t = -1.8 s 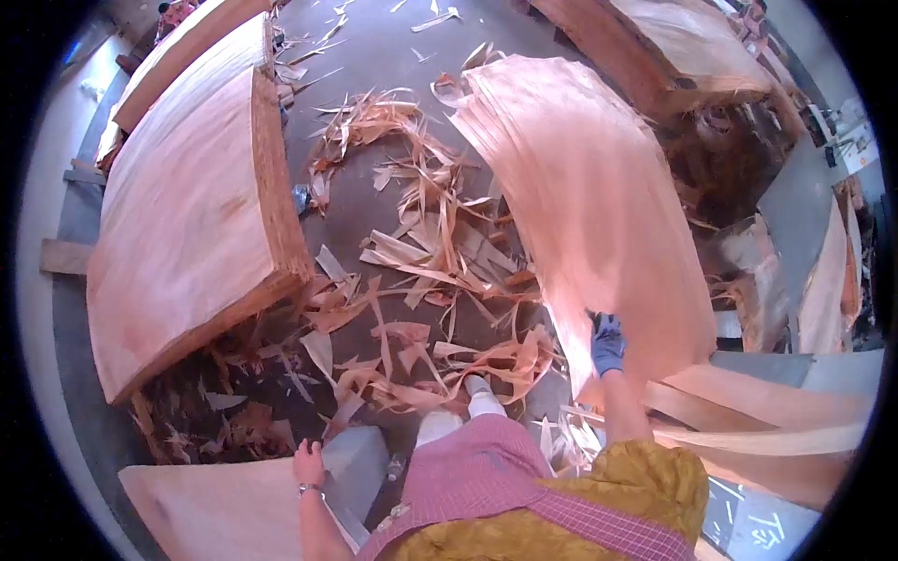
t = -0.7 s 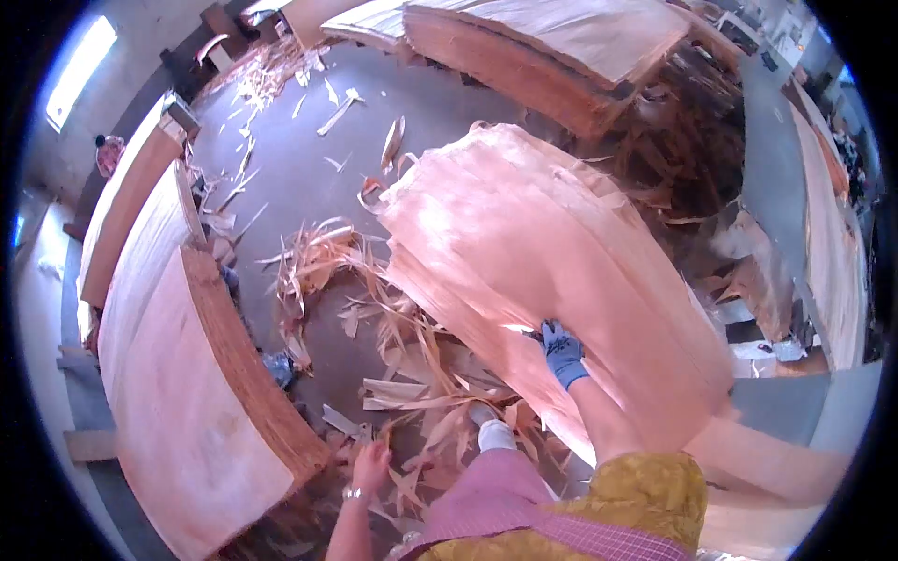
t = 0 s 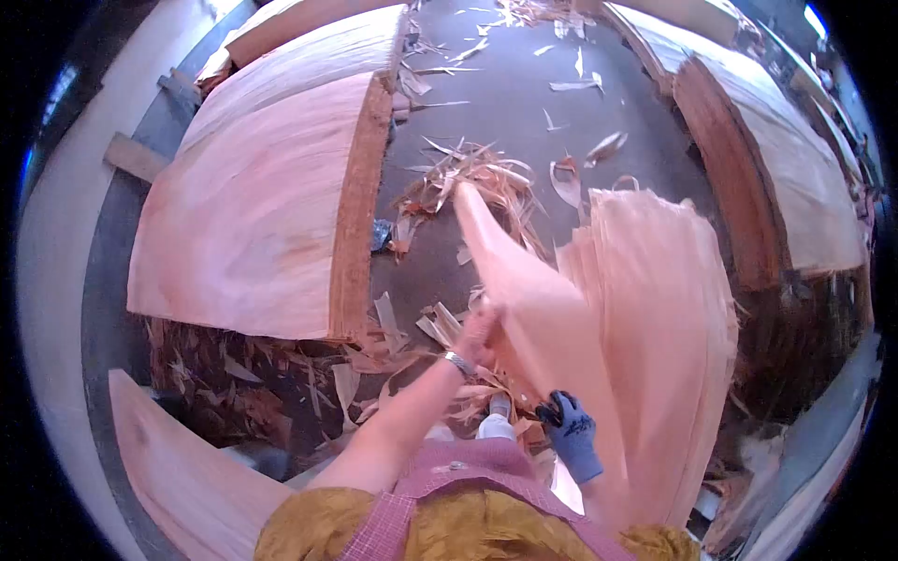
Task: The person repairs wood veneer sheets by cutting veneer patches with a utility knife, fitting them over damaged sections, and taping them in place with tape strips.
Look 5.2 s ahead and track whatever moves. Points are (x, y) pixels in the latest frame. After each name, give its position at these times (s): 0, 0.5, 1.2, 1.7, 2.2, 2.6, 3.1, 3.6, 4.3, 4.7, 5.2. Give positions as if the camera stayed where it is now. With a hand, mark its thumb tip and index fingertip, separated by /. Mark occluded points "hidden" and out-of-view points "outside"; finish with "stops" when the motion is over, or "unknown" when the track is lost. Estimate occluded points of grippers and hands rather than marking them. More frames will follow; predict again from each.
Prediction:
utility knife: (544, 412) (366, 315) (182, 366) (132, 416) (133, 443) (142, 457) (135, 458) (151, 451) (132, 417) (138, 445) (141, 448)
long veneer sheet: (540, 316) (251, 327) (158, 458) (165, 471) (162, 455) (159, 449) (151, 452) (160, 456) (160, 455) (164, 459) (168, 461)
left hand: (501, 305)/(503, 305) (148, 347)/(152, 337) (143, 525)/(148, 527) (200, 543)/(204, 541) (197, 496)/(200, 496) (173, 476)/(182, 479) (140, 435)/(141, 447) (147, 452)/(148, 459) (148, 451)/(150, 462) stops
right hand: (542, 415)/(557, 396) (357, 316)/(366, 272) (183, 371)/(184, 371) (132, 414)/(132, 411) (133, 440)/(133, 439) (140, 451)/(142, 452) (133, 456)/(134, 459) (147, 444)/(149, 448) (128, 414)/(131, 416) (135, 442)/(137, 444) (138, 445)/(141, 447)

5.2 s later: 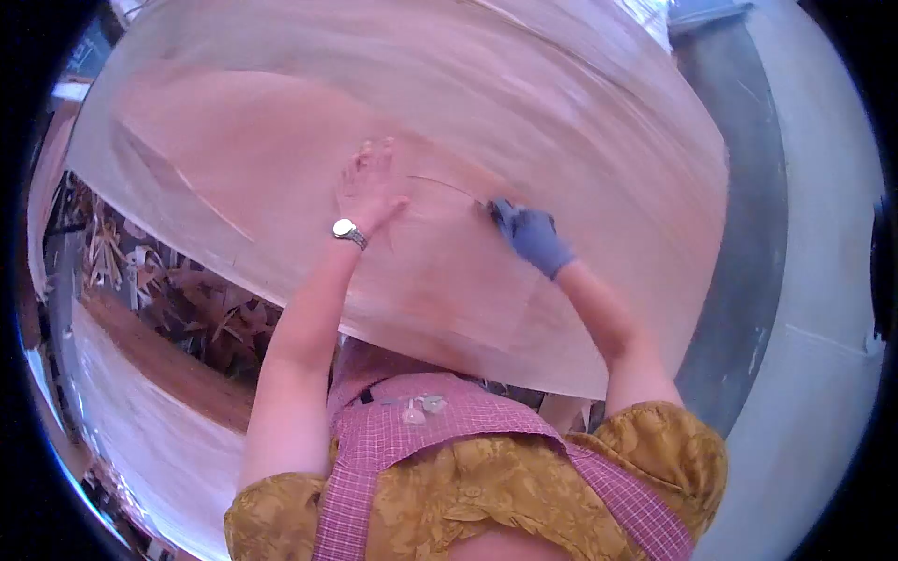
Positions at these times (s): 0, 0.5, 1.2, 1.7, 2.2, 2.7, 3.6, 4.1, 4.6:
utility knife: (491, 209) (510, 286) (498, 359) (469, 293) (481, 296) (497, 277) (507, 277) (517, 266) (504, 270)
long veneer sheet: (309, 168) (320, 172) (316, 175) (302, 179) (301, 202) (329, 53) (343, 35) stops
oval veneer patch: hidden (457, 248) (457, 248) (457, 248) (457, 248) (460, 232) (467, 258) (453, 254) (476, 250)
left hand: (399, 196)/(387, 144) (474, 245)/(482, 218) (502, 289)/(518, 263) (317, 163)/(315, 86) (252, 150)/(260, 127) outside (142, 145)/(149, 129) (177, 175)/(184, 161) (412, 85)/(442, 51)
right hand: (501, 220)/(502, 211) (510, 302)/(518, 290) (495, 368)/(504, 361) (469, 295)/(480, 284) (479, 298)/(487, 289) (494, 295)/(497, 286) (504, 283)/(512, 285) (510, 268)/(518, 276) (503, 274)/(511, 279)

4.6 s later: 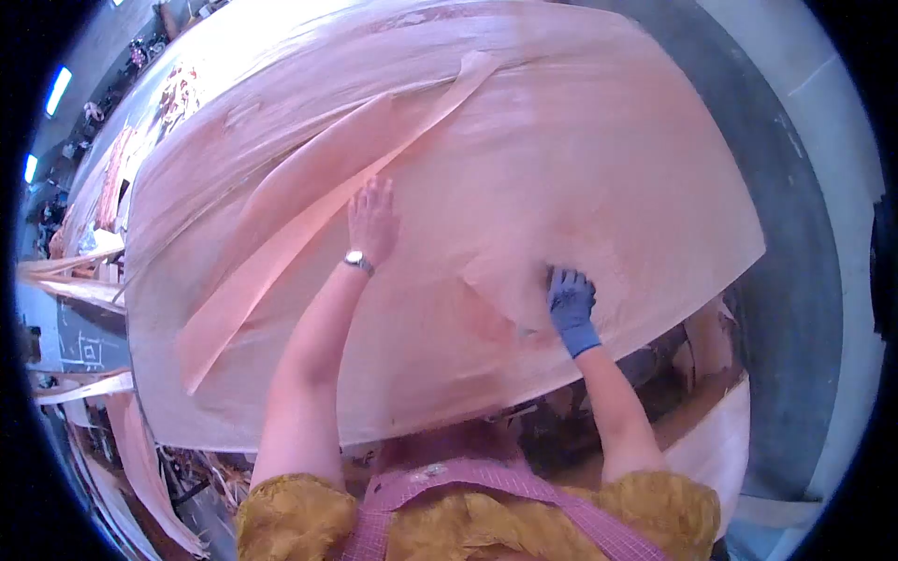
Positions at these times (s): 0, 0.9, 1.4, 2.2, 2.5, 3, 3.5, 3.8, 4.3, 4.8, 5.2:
utility knife: (551, 276) (539, 292) (533, 301) (536, 321) (542, 329) (521, 345) (522, 337) (453, 349) (489, 344) (528, 316) (465, 331)
long veneer sheet: (309, 196) (362, 316) (343, 316) (352, 314) (334, 313) (338, 325) (341, 326) (339, 325) stops
oval veneer patch: (519, 285) (526, 306) (517, 322) (483, 309) stops
left hand: (390, 216)/(387, 180) (406, 363)/(407, 360) (410, 369)/(410, 356) (408, 367)/(407, 354) (379, 362)/(378, 350) (448, 359)/(438, 345) (444, 355)/(434, 343) (433, 359)/(422, 346) (456, 346)/(422, 345) (481, 336)/(421, 345) (474, 338)/(420, 343)
right hand: (554, 280)/(561, 278) (540, 301)/(546, 291) (538, 307)/(536, 294) (548, 318)/(534, 306) (553, 319)/(533, 311) (542, 335)/(519, 327) (527, 340)/(519, 329) (469, 354)/(469, 347) (507, 344)/(504, 335) (541, 314)/(538, 311) (481, 326)/(473, 324)

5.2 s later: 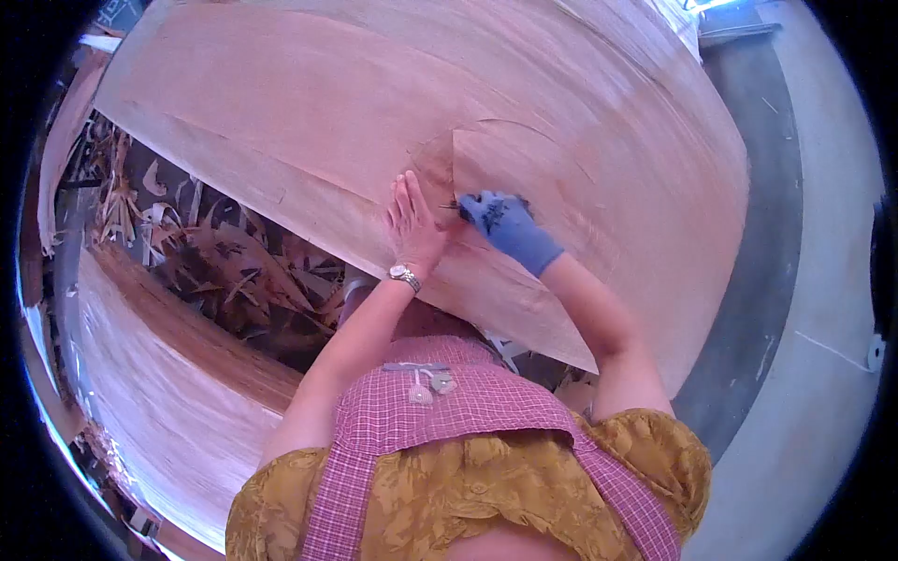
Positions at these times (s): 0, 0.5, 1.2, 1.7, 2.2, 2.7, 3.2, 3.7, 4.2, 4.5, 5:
utility knife: (455, 205) (479, 219) (526, 271) (506, 240) (487, 236) (487, 237) (503, 231) (536, 240) (530, 223) (283, 1) hidden
long veneer sheet: (330, 112) (329, 117) (339, 109) (336, 107) (338, 110) (335, 117) (356, 31) (330, 2) (221, 66) stops
oval veneer patch: (519, 180) (519, 180) (519, 180) (519, 180) (519, 180) (519, 180) (514, 173) (530, 206) stops
left hand: (457, 218)/(410, 173) (460, 226)/(413, 173) (468, 225)/(414, 170) (465, 225)/(421, 168) (454, 229)/(441, 175) (357, 180)/(372, 158) outside outside unknown
right hand: (474, 214)/(468, 206) (494, 228)/(494, 219) (525, 278)/(532, 268) (522, 251)/(525, 237) (490, 254)/(485, 240) (490, 249)/(492, 232) (495, 239)/(502, 229) (521, 242)/(524, 245) (523, 204)/(509, 220) (264, 17)/(280, 14) unknown

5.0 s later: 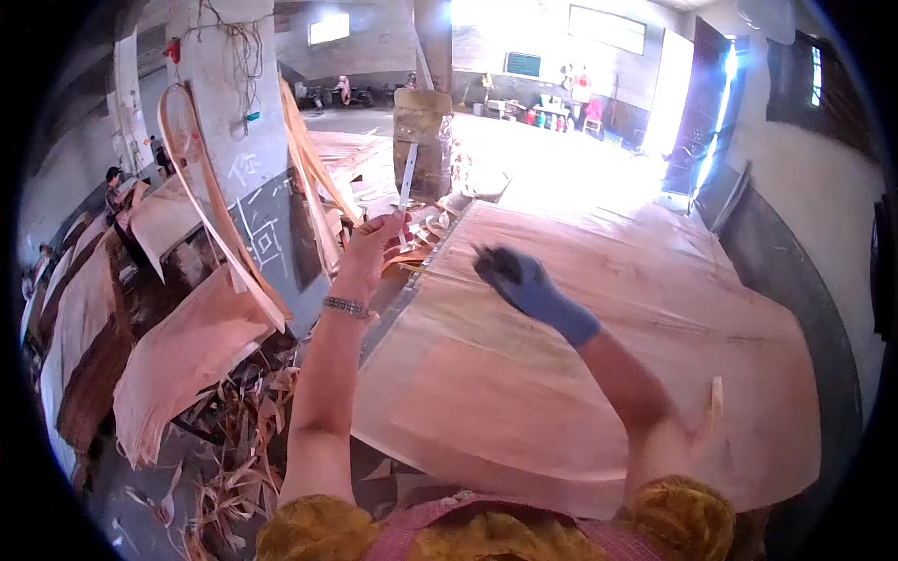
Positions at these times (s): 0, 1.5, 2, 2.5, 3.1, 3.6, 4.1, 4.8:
utility knife: (483, 257) (447, 343) (622, 495) (708, 513) (732, 496) (758, 478) (746, 488) (762, 481)
white tape strip: (407, 189) (427, 300) (605, 533) (686, 522) (736, 475) (761, 469) (751, 483) (767, 476)
left hand: (396, 213)/(405, 220) (446, 297)/(476, 305) (634, 475)/(626, 482) (713, 470)/(706, 467) (739, 461)/(739, 455) (738, 475)/(744, 468) (745, 484)/(755, 473) (756, 482)/(765, 473)
right hand: (483, 268)/(486, 264) (440, 347)/(443, 336) (624, 492)/(642, 466) (701, 513)/(699, 511) (726, 493)/(721, 494) (756, 479)/(752, 479) (746, 490)/(745, 492) (760, 484)/(760, 487)

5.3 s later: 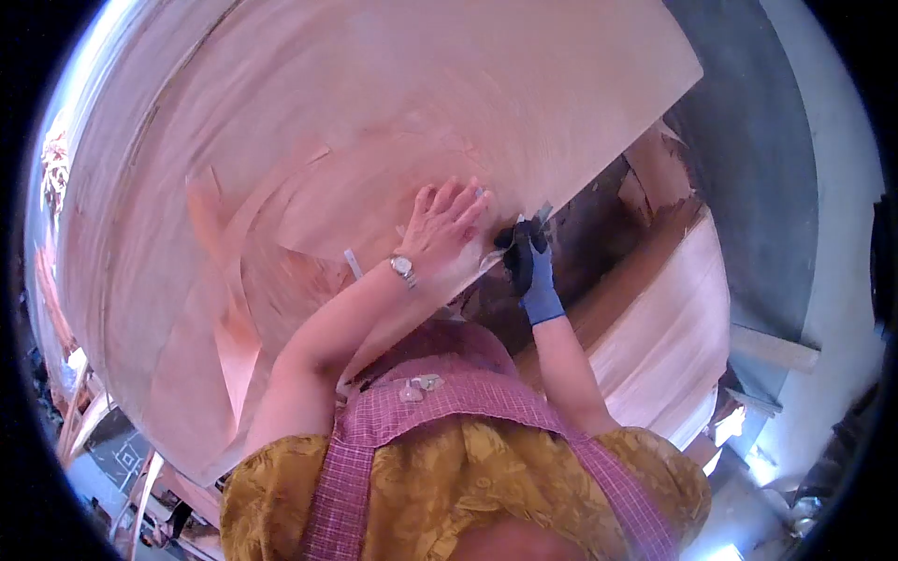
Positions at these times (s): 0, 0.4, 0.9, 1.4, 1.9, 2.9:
utility knife: (540, 219) (542, 258) (617, 195) (350, 126) (384, 112) (448, 5)
white tape strip: (494, 258) (498, 272) (613, 186) (362, 146) (396, 126) (412, 40)
left hand: (474, 238)/(484, 201) (468, 279)/(481, 246) (465, 284)/(479, 246) (393, 194)/(356, 155) (417, 166)/(378, 127) (421, 126)/(418, 120)
right hand: (521, 224)/(512, 230) (538, 251)/(527, 256) (618, 197)/(625, 182) (364, 137)/(368, 119) (405, 125)/(411, 114) (423, 37)/(412, 49)

